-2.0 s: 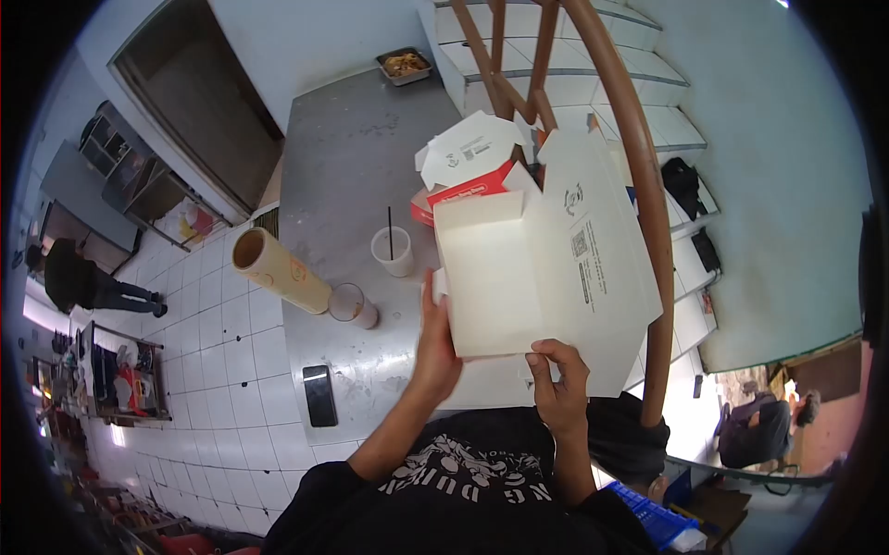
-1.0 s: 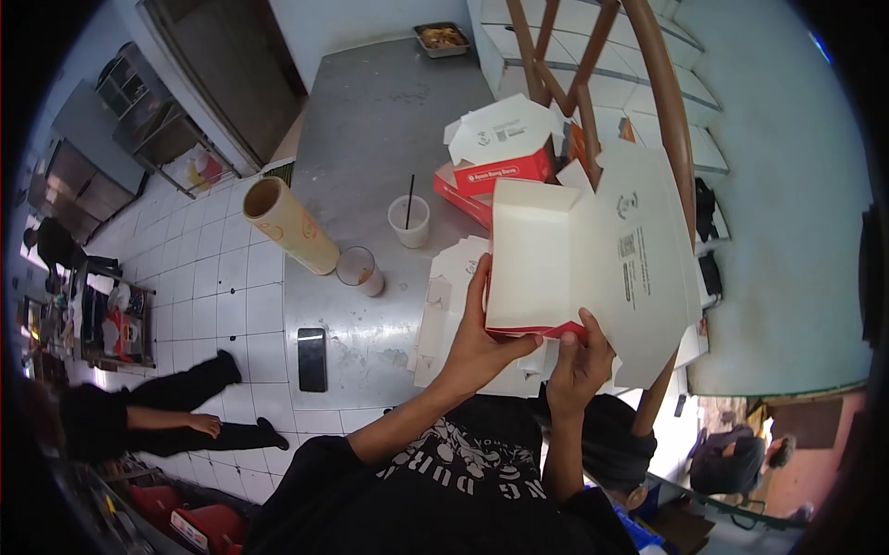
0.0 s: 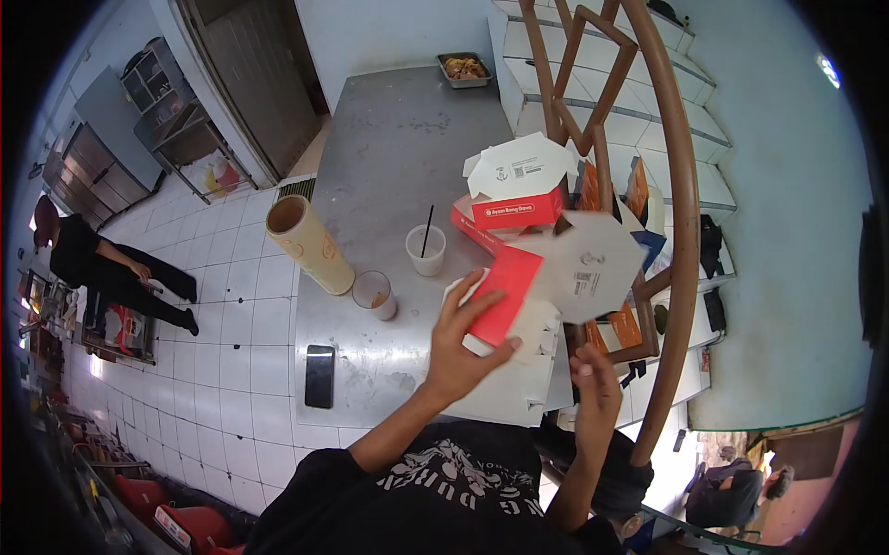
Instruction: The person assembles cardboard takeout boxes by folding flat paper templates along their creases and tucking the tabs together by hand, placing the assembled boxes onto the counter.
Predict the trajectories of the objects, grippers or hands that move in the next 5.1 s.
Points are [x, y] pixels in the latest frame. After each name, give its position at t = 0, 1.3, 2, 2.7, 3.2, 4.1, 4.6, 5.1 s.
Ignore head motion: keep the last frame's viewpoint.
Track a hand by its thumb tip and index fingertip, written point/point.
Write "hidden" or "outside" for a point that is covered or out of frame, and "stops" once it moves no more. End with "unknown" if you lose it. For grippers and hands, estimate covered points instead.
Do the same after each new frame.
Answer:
red and white cardboard takeout box: [535, 282] [571, 340] [590, 351] [528, 357] [528, 365] [510, 166] stops
red and white cardboard takeout box: [511, 372] [511, 372] [511, 372] [511, 372] [511, 372] [511, 372] [492, 343] [502, 347]
left hand: [515, 340]/[499, 292] [533, 370]/[549, 314] [529, 360]/[542, 313] [471, 336]/[474, 306] [479, 345]/[477, 318] [436, 369]/[431, 358] [449, 388]/[432, 360] [458, 388]/[446, 360]
right hand: [589, 367]/[585, 349] [572, 351]/[573, 329] [532, 367]/[557, 329] [587, 358]/[597, 328] [575, 358]/[587, 330] [576, 238]/[597, 230] [533, 392]/[555, 379] [529, 391]/[553, 377]

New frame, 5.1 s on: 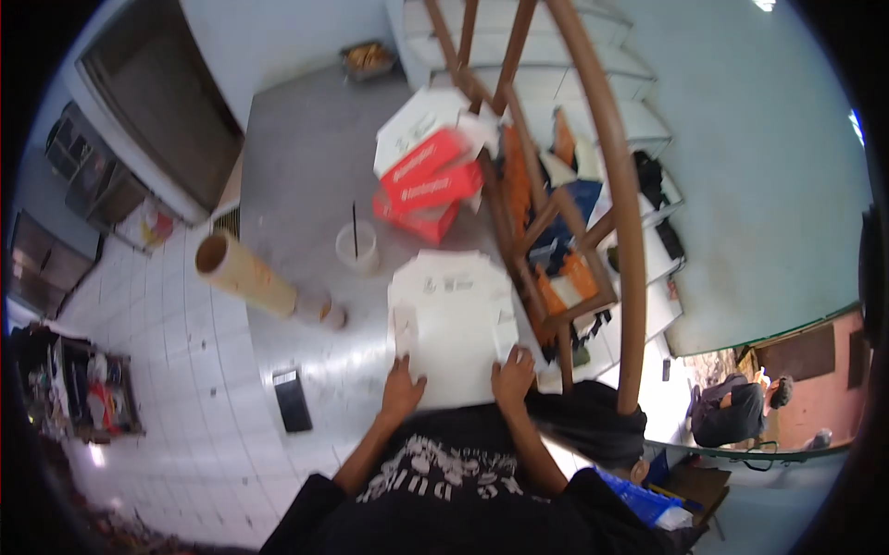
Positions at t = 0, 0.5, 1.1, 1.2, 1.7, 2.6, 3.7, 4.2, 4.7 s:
red and white cardboard takeout box: [453, 330] [456, 331] [460, 334] [459, 337] [485, 308] [417, 276] [430, 256] [414, 250] [399, 273]
left hand: [424, 380]/[405, 355] [422, 363]/[404, 343] [415, 359]/[425, 341] [399, 350]/[419, 344] [429, 345]/[438, 332] [381, 316]/[401, 299] [400, 323]/[419, 308] [441, 329]/[416, 316] [425, 336]/[403, 323]
right hand: [497, 365]/[517, 345] [501, 361]/[525, 343] [515, 359]/[522, 351] [518, 363]/[523, 355] [533, 361]/[531, 352] [492, 365]/[502, 339] [478, 350]/[486, 324] [467, 364]/[475, 326] [457, 363]/[464, 333]

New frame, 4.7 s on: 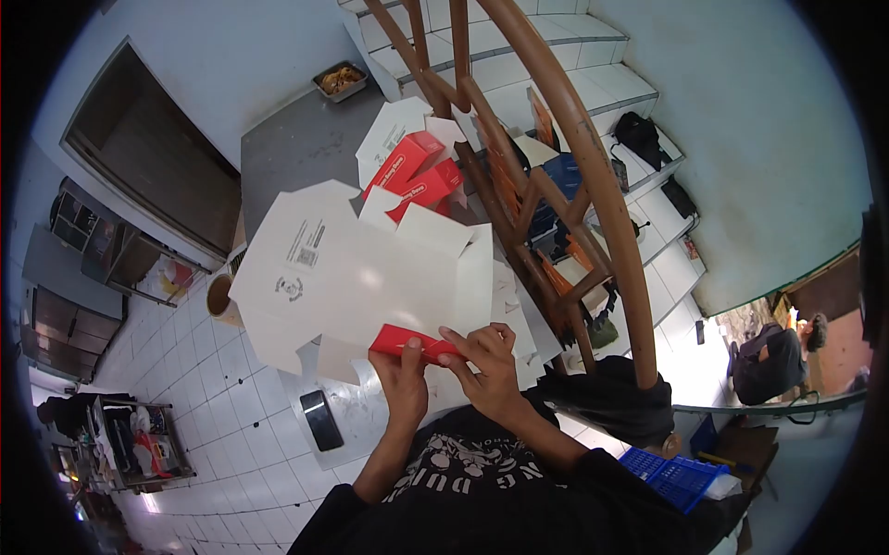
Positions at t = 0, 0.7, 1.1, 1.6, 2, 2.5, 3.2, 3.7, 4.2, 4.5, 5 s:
red and white cardboard takeout box: [375, 284] [457, 273] [466, 318] [468, 326] [479, 311] [477, 306] [455, 290] [433, 280] [413, 288] [430, 286] [469, 266]
left hand: [409, 339]/[391, 330] [473, 375]/[424, 295] [462, 341]/[453, 302] [453, 333]/[453, 314] [476, 342]/[434, 286] [445, 333]/[416, 284] [377, 298]/[383, 272] [349, 313]/[350, 281] [335, 304]/[357, 272] [365, 300]/[363, 272] [378, 306]/[384, 275]
right hand: [443, 361]/[444, 331] [496, 343]/[498, 328] [478, 345]/[467, 317] [474, 345]/[466, 327] [486, 318]/[480, 299] [460, 338]/[471, 318] [456, 373]/[444, 366] [554, 302]/[605, 270] [488, 397]/[486, 351] [473, 360]/[454, 355] [480, 341]/[489, 320]

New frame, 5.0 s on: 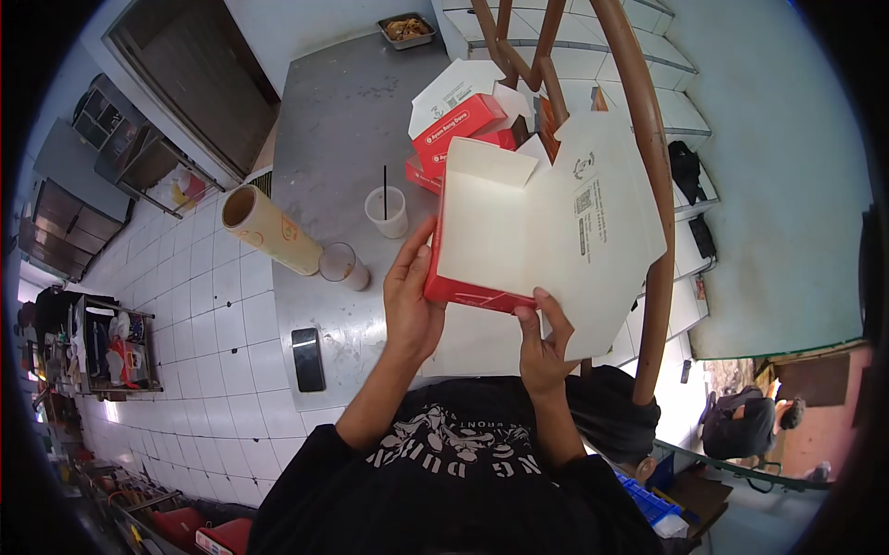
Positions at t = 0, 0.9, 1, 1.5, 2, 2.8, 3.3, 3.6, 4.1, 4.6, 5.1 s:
red and white cardboard takeout box: [528, 233] [536, 233] [532, 234] [529, 222] [445, 244] [513, 245] [490, 281] [484, 280] [485, 281] [516, 255] [515, 248]
left hand: [423, 249]/[433, 220] [497, 298]/[442, 244] [492, 295]/[441, 243] [440, 267]/[437, 233] [382, 239]/[428, 226] [407, 240]/[423, 223] [476, 344]/[466, 297] [475, 349]/[468, 297] [454, 301]/[443, 272] [501, 290]/[477, 236] [508, 290]/[470, 229]
right hand: [518, 311]/[534, 292] [531, 300]/[546, 281] [525, 296]/[539, 278] [520, 300]/[521, 288] [491, 334]/[483, 323] [568, 316]/[569, 301] [595, 271]/[532, 249] [542, 286]/[543, 264] [482, 302]/[479, 274] [524, 250]/[519, 221] [522, 236]/[514, 220]

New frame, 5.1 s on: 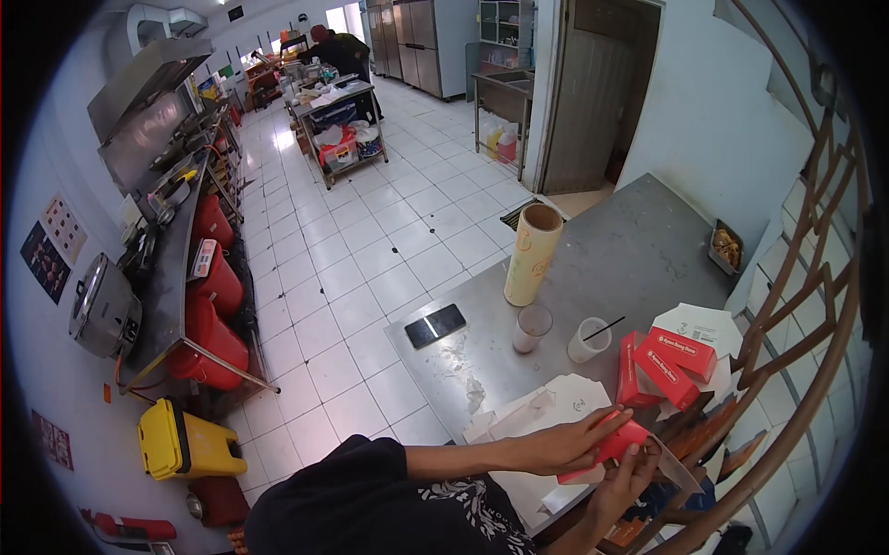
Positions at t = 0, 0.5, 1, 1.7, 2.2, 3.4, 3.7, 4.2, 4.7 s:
red and white cardboard takeout box: [625, 447] [627, 448] [621, 445] [621, 453] [606, 442] [622, 420] [614, 418] [587, 422] [623, 440]
left hand: [592, 459]/[626, 408] [589, 457]/[626, 411] [598, 453]/[622, 403] [597, 433]/[608, 401] [572, 411]/[594, 382] [563, 387]/[576, 397] [575, 409]/[585, 420] [561, 367]/[577, 382] [540, 417]/[540, 416]
right hand: [636, 446]/[643, 435] [643, 445]/[644, 435] [621, 445]/[632, 441] [611, 437]/[608, 426] [634, 469]/[653, 457] [593, 461]/[611, 460] [583, 460]/[607, 454] [553, 468]/[580, 458] [606, 468]/[616, 470]

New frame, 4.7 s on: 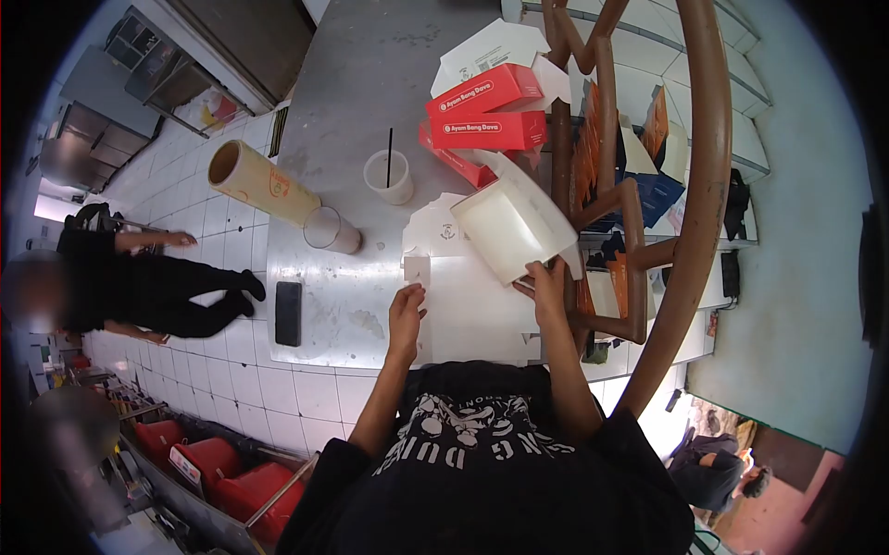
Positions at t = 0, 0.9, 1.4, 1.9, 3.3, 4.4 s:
red and white cardboard takeout box: [514, 226] [496, 145] stops
red and white cardboard takeout box template: [469, 294] [469, 294] [474, 281] [472, 285] [429, 254] [390, 237]
left hand: [419, 292]/[421, 287] [455, 329]/[431, 300] [448, 323]/[426, 297] [426, 316]/[421, 301] [384, 324]/[382, 298] [349, 298]/[355, 263]
right hand: [529, 264]/[544, 251] [527, 309]/[543, 290] [520, 314]/[535, 293] [533, 314]/[537, 304] [525, 324]/[527, 280] [490, 330]/[502, 297]

